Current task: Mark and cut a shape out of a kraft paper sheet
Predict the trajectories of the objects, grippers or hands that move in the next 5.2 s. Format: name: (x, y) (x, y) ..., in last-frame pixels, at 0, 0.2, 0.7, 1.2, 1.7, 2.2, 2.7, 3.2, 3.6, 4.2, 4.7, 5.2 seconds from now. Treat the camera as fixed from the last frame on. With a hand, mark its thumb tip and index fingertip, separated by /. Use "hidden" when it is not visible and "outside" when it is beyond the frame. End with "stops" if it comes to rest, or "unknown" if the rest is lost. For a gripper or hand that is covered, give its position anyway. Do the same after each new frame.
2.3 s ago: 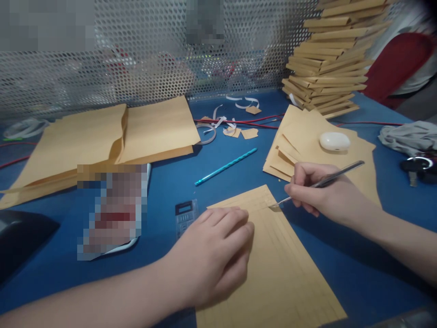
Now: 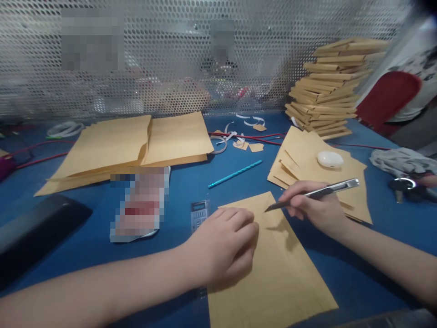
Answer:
metal craft knife: (313, 194) (297, 191) (304, 212) (303, 214) (309, 209) (301, 222) (297, 222) (293, 229) (291, 232) (293, 233) (294, 236) (296, 237)
right hand: (282, 193)/(279, 200) (266, 198)/(270, 197) (269, 210)/(273, 210) (270, 212)/(272, 212) (270, 206)/(276, 205) (266, 209)/(264, 210) (265, 209)/(264, 211) (264, 212)/(264, 214) (265, 214)/(264, 216) (267, 217)/(267, 218) stops

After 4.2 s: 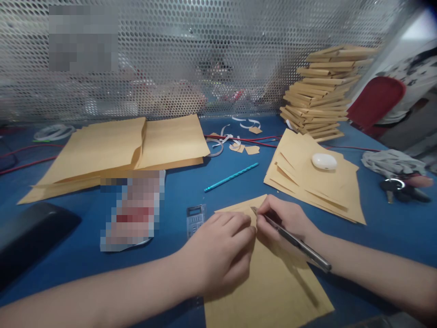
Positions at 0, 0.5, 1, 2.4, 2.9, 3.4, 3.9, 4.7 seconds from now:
metal craft knife: (290, 237) (291, 239) (293, 241) (285, 188) (283, 186) (283, 185) (284, 184) (286, 182)
right hand: (264, 221)/(265, 221) (263, 223)/(265, 222) (263, 224)/(267, 223) (256, 191)/(273, 195) (257, 188)/(273, 193) (257, 186)/(273, 191) (258, 184)/(274, 191) (260, 181)/(276, 188)

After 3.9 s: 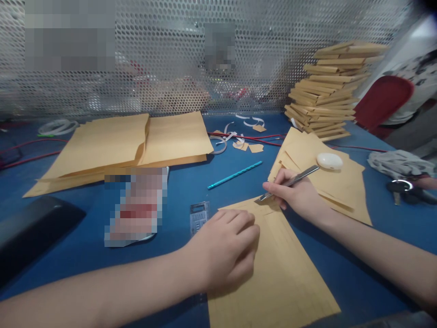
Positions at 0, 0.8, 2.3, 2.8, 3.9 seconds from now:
metal craft knife: (290, 183) (291, 181) (294, 199) (300, 189) hidden
small kraft paper cutout: hidden hidden (263, 199) (231, 206) hidden
left hand: (251, 247)/(257, 241) (251, 247)/(258, 241) (245, 245)/(251, 220) (247, 244)/(252, 221) (252, 245)/(251, 225)
right hand: (263, 182)/(279, 189) (264, 180)/(281, 187) (273, 204)/(277, 198) (277, 194)/(289, 190) unknown

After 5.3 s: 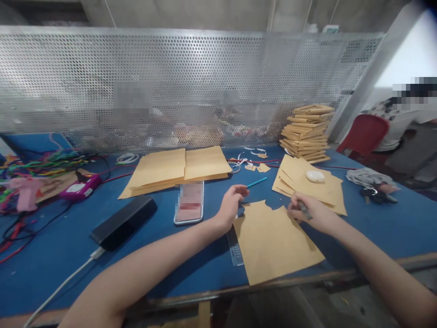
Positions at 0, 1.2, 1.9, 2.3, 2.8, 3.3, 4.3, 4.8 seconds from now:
metal craft knife: (302, 207) (294, 193) (291, 195) (284, 198) (282, 198) (286, 198) (282, 202) (283, 203)
kraft paper sheet: (274, 239) (278, 202) stops
left hand: (250, 190)/(249, 187) (270, 231)/(255, 200) unknown
right hand: (287, 211)/(299, 208) (280, 185)/(273, 206) (273, 195)/(275, 200) (271, 202)/(273, 203) (271, 203)/(270, 204) (268, 200)/(282, 205) (264, 203)/(277, 209) (266, 206)/(278, 210)

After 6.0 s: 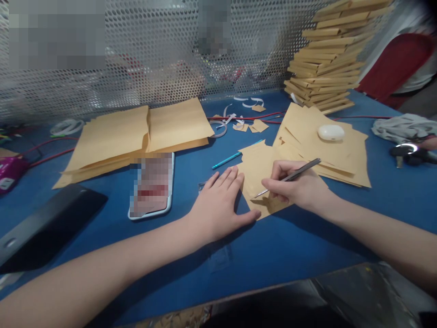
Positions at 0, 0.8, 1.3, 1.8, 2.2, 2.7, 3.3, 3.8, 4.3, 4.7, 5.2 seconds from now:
metal craft knife: (288, 178) (291, 176) (294, 175) (295, 175) (298, 171) (298, 171) (295, 169) (295, 168) (296, 169) (318, 155) (322, 204)
right hand: (262, 184)/(277, 188) (264, 182)/(281, 186) (269, 182)/(284, 185) (268, 181)/(285, 184) (274, 179)/(288, 182) (276, 178)/(289, 180) (273, 175)/(289, 179) (273, 174)/(288, 178) (272, 171)/(290, 176) (299, 143)/(286, 155) (276, 191)/(284, 192)

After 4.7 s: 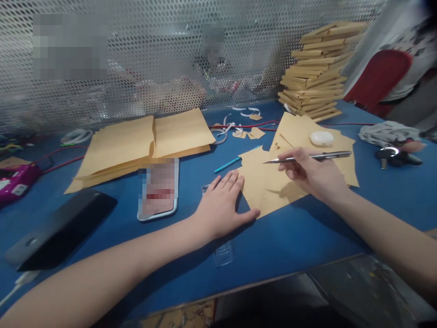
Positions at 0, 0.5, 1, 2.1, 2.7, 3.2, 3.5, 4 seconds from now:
metal craft knife: (307, 158) (313, 200) (311, 203) (299, 216) (301, 218) (306, 219) (321, 206) (313, 198)
right hand: (290, 148)/(280, 158) (273, 191)/(280, 192) (272, 196)/(279, 200) (271, 203)/(276, 208) (271, 203)/(278, 208) (272, 204)/(279, 210) (275, 197)/(281, 201) (275, 198)/(277, 200)

